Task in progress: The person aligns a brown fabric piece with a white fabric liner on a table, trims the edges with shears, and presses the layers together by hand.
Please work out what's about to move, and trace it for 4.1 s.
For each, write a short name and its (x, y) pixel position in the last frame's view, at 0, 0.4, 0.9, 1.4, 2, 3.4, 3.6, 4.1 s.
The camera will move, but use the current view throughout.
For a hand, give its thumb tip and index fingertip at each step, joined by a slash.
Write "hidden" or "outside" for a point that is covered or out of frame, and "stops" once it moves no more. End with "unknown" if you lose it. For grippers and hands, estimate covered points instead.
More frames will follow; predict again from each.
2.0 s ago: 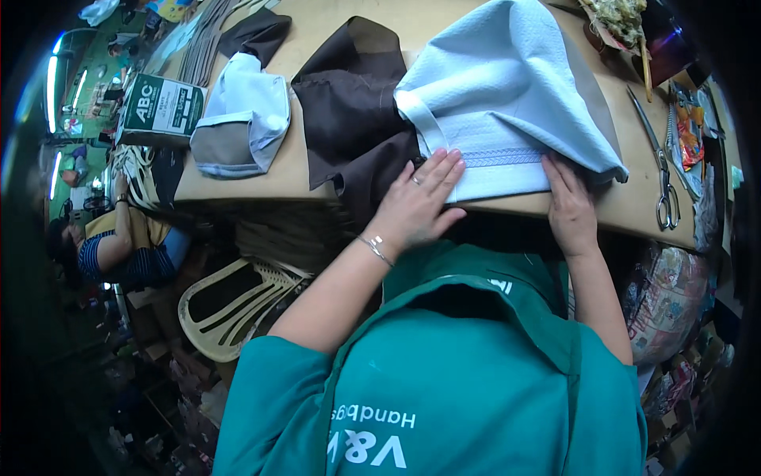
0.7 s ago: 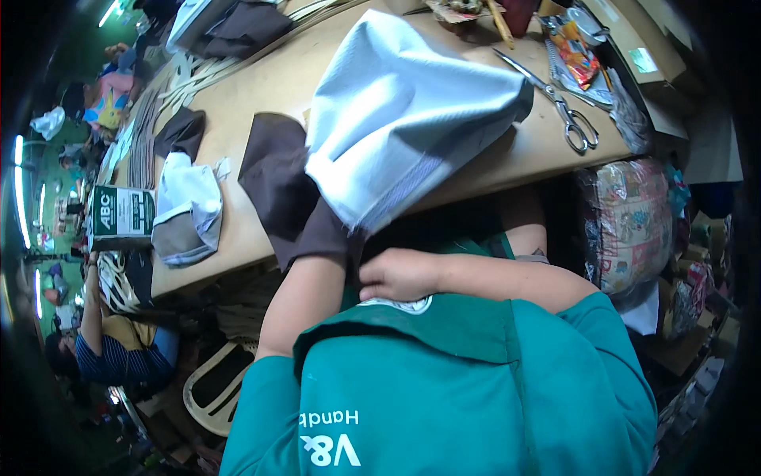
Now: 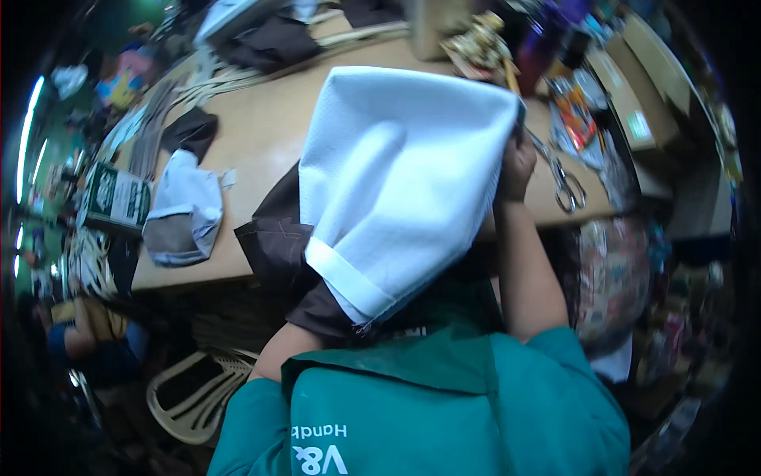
white bag shell with brown lining: (375, 214) (343, 213) (296, 149) (346, 173) (350, 162) (638, 315) (668, 418) (643, 419)
left hand: (377, 226)/(378, 215) (366, 239)/(366, 227) (259, 240)/(258, 224) (306, 250)/(311, 238) (397, 227)/(378, 175) (435, 248)/(447, 220) (424, 244)/(440, 222) (425, 273)/(444, 242)
right hand: (508, 122)/(498, 116) (432, 104)/(446, 76) (421, 41)/(419, 28) (399, 150)/(390, 170) (411, 160)/(407, 153) (675, 364)/(689, 328) unknown

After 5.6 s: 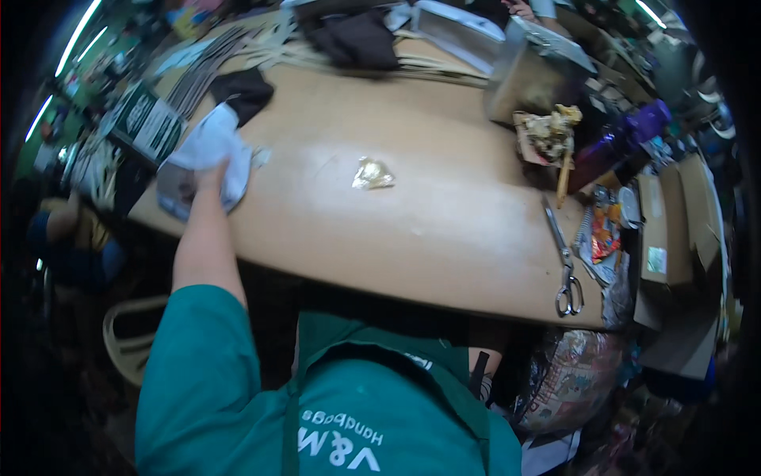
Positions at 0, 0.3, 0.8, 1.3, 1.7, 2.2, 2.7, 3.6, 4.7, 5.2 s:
white bag shell with brown lining: (212, 143) (220, 150) (218, 271) (383, 195) (395, 194) (402, 194) (399, 200) (394, 183) (375, 174) (372, 193)
left hand: (229, 160)/(191, 170) (187, 186)/(184, 181) (93, 247)/(107, 221) (325, 198)/(318, 184) (343, 211)/(340, 194) (341, 204)/(337, 188) (371, 277)/(368, 249) (381, 289)/(389, 284) (351, 237)/(358, 222) unknown
right hand: (592, 463)/(592, 465) (542, 322)/(548, 316) (346, 320)/(374, 213) (426, 228)/(436, 219) (449, 240)/(454, 215) (446, 242)/(447, 222) (419, 250)/(428, 224) (409, 275)/(425, 251) (382, 299)/(395, 292) (345, 363)/(345, 348)

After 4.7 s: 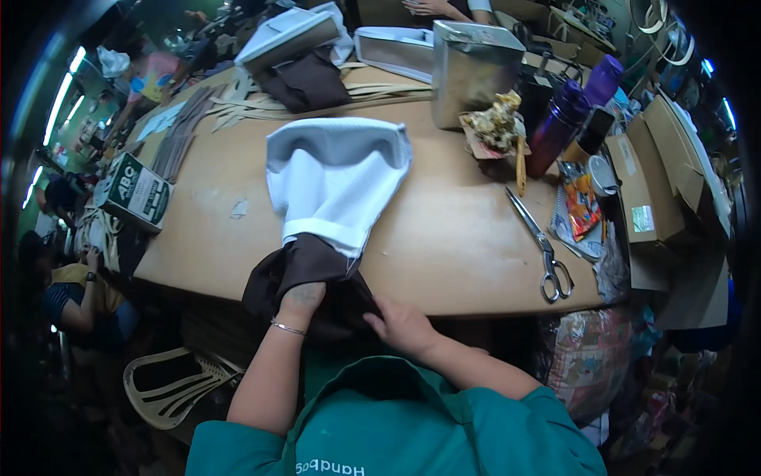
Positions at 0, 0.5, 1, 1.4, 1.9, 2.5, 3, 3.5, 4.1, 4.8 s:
white bag shell with brown lining: (331, 208) (335, 225) (360, 243) (340, 258) (342, 254) (345, 249) (347, 254) stops
right hand: (363, 320)/(373, 312) (343, 385)/(341, 371) (362, 383)/(349, 371) (449, 177)/(446, 160) (464, 150)/(471, 141) (423, 218)/(417, 208) (420, 231)/(419, 224) (422, 240)/(426, 234) (416, 259)/(411, 254) (384, 302)/(375, 294)

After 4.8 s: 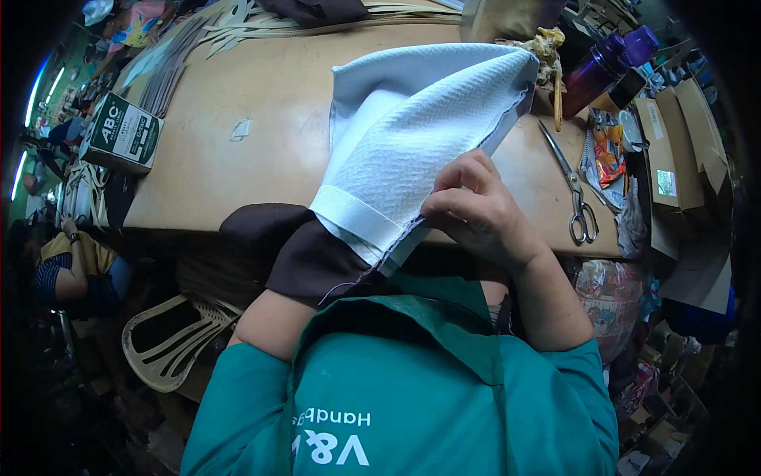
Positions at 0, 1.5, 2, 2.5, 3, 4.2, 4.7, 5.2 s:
white bag shell with brown lining: (390, 169) (402, 138) (401, 135) (411, 135) (423, 141) (443, 149) stops
left hand: (443, 165)/(441, 131) (436, 134)/(436, 116) (433, 137)/(429, 119) (433, 131)/(426, 108) (429, 146)/(429, 129) (451, 171)/(448, 157) (481, 204)/(477, 175) (467, 180)/(463, 156)
right hand: (430, 225)/(425, 214) (450, 189)/(443, 183) (441, 208)/(427, 204) (443, 214)/(433, 194) (451, 227)/(440, 209) (479, 242)/(470, 229) (475, 237)/(469, 216) (465, 262)/(445, 249)

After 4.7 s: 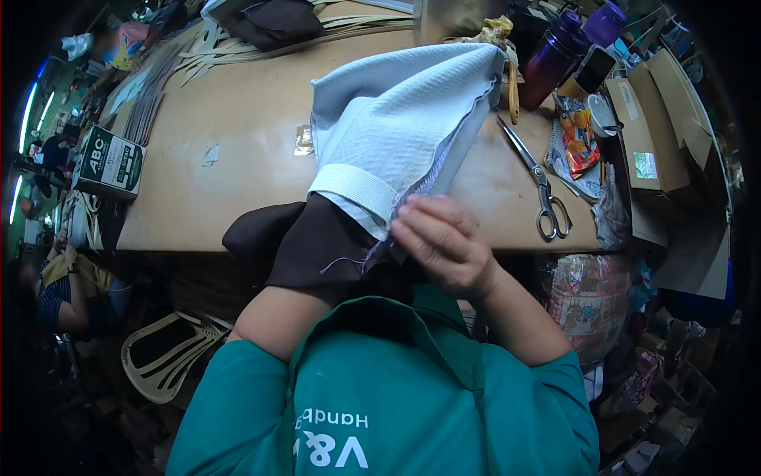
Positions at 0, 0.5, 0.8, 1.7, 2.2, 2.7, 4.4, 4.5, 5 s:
white bag shell with brown lining: (380, 157) (381, 158) (358, 169) (370, 183) (391, 165) (390, 171) (392, 180) (399, 183) (391, 185)
left hand: (424, 210)/(421, 181) (407, 187)/(405, 164) (351, 162)/(357, 142) (335, 225)/(340, 216) (383, 199)/(381, 206) (381, 230)/(363, 217) (393, 223)/(396, 230) (403, 233)/(399, 232) (391, 219)/(392, 221)
right hand: (411, 245)/(398, 225) (403, 270)/(378, 259) (445, 209)/(443, 177) (414, 236)/(403, 220) (409, 222)/(401, 210) (412, 227)/(406, 216) (414, 237)/(415, 251) (415, 236)/(416, 250) (411, 237)/(407, 247)

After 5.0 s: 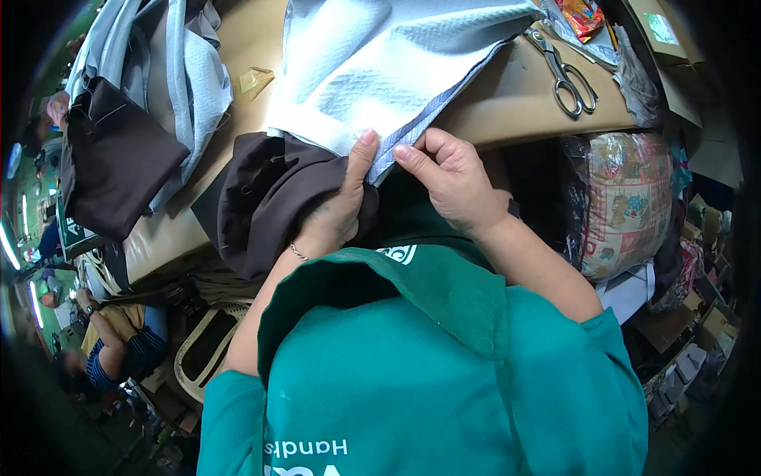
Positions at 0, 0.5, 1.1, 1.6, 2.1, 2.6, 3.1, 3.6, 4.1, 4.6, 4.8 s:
white bag shell with brown lining: (351, 95) (357, 97) (364, 66) (366, 87) (373, 77) (378, 90) (379, 90) (370, 97) (364, 102) (346, 97) (345, 93)
left hand: (364, 135)/(372, 137) (384, 145)/(369, 122) (363, 105)/(366, 100) (402, 145)/(389, 141) (382, 120)/(363, 116) (413, 133)/(404, 122) (418, 154)/(376, 139) (388, 152)/(357, 133) (382, 170)/(357, 139) (353, 135)/(355, 124) (353, 131)/(359, 121)
right hand: (396, 150)/(397, 163) (406, 157)/(412, 153) (391, 187)/(398, 190) (404, 179)/(400, 170) (402, 180)/(404, 190) (415, 159)/(406, 165) (399, 181)/(407, 175) (433, 130)/(442, 117) (412, 134)/(423, 129) (403, 153)/(400, 140) (412, 151)/(404, 146)

